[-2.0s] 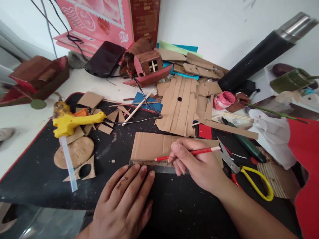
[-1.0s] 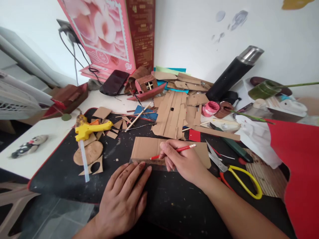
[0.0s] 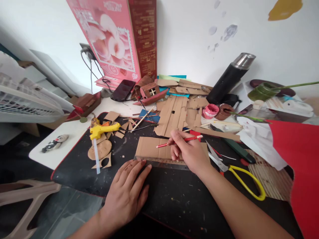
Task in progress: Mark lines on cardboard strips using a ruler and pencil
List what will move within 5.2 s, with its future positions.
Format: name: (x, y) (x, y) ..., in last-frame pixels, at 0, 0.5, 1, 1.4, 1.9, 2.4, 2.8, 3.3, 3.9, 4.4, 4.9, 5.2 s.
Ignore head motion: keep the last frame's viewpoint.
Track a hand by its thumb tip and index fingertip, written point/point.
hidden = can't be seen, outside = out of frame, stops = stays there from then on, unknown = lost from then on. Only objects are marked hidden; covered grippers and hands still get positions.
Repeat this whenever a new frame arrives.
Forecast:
red pencil: (179, 141) (172, 148) (170, 149) stops
right hand: (170, 129)/(169, 145) (161, 137)/(162, 154) (157, 140)/(159, 156) (157, 140)/(158, 156) (157, 141)/(158, 158) (158, 140)/(158, 158) (157, 140)/(157, 158) stops

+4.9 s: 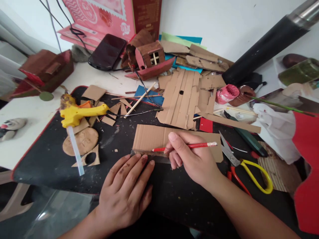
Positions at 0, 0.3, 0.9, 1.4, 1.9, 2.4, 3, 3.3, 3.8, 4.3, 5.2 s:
red pencil: (184, 147) (184, 147) (185, 147) (183, 148) (184, 147) (184, 149) (194, 144) (194, 140) (201, 137) (206, 135) (202, 139)
stained metal ruler: (161, 159) (162, 158) (162, 159) (161, 159) (162, 158) (162, 159) (164, 158) (165, 158) (166, 151) (169, 138) (168, 134)
left hand: (148, 180)/(154, 164) (148, 180)/(154, 164) (148, 180)/(154, 164) (148, 181)/(154, 164) (149, 181)/(154, 164) (148, 180)/(154, 164) (149, 180)/(154, 164) (149, 180)/(154, 164) (157, 179)/(157, 156) (161, 165)/(157, 141) (161, 164)/(154, 137)
right hand: (169, 131)/(166, 153) (168, 132)/(165, 153) (169, 131)/(168, 152) (168, 133)/(166, 154) (169, 132)/(167, 153) (168, 134)/(167, 155) (182, 125)/(176, 146) (183, 123)/(178, 143) (194, 119)/(183, 139) (199, 116)/(185, 137) (190, 123)/(180, 141)

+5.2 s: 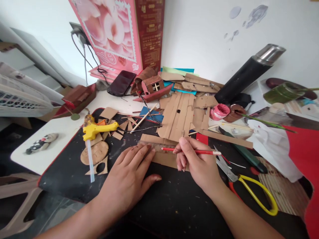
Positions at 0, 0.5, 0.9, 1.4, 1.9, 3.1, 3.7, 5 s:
left hand: (159, 174)/(154, 150) (155, 168)/(157, 149) (155, 176)/(157, 155) (156, 166)/(155, 145) (156, 166)/(155, 144) (152, 165)/(154, 143) (153, 163)/(154, 144) (154, 162)/(156, 143)
right hand: (179, 137)/(175, 153) (179, 135)/(175, 152) (176, 137)/(173, 154) (177, 137)/(173, 154) (175, 139)/(170, 156) (174, 138)/(169, 156) (173, 139)/(169, 158) (172, 141)/(168, 160)

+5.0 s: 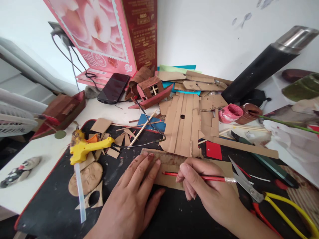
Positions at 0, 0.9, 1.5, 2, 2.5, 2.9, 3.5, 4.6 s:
red pencil: (199, 177) (198, 176) (199, 174) (200, 169) (197, 167) stops
right hand: (181, 163)/(177, 184) (180, 162)/(176, 183) (184, 159)/(179, 180) (186, 154)/(180, 173) (183, 153)/(178, 173) (182, 153)/(178, 173) (182, 153)/(178, 173) (180, 154)/(177, 174)

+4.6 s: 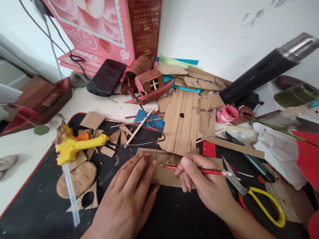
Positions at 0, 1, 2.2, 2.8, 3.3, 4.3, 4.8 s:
red pencil: (195, 169) (197, 165) (205, 156) (197, 173) (191, 155) (189, 157) (186, 158)
right hand: (182, 157)/(176, 175) (189, 149)/(181, 165) (200, 139)/(190, 154) (189, 156)/(179, 172) (181, 139)/(174, 155) (177, 142)/(171, 160) (175, 144)/(169, 162)

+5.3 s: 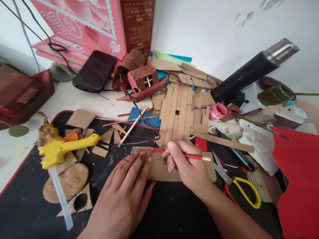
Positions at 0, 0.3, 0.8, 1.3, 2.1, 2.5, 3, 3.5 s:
red pencil: (180, 154) (181, 154) (181, 154) (181, 154) (219, 163) (254, 172) (283, 179) (314, 200)
stained metal ruler: (161, 154) (161, 154) (161, 154) (161, 155) (177, 165) (191, 178) (251, 195) (251, 195)
large creased cardboard panel with a hole: (176, 118) (176, 118) (176, 118) (176, 118) (176, 118) (176, 118) (178, 117) (190, 109)
left hand: (149, 179)/(152, 158) (150, 179)/(152, 159) (151, 180)/(152, 159) (151, 179)/(152, 159) (150, 180)/(150, 160) (153, 184)/(153, 160) (184, 152)/(186, 133) (186, 137)/(182, 127)
right hand: (169, 142)/(164, 159) (169, 142)/(164, 158) (169, 142)/(164, 158) (168, 143)/(163, 159) (220, 147)/(194, 158) (269, 157)/(224, 161) (304, 163)/(250, 167) outside/(260, 178)

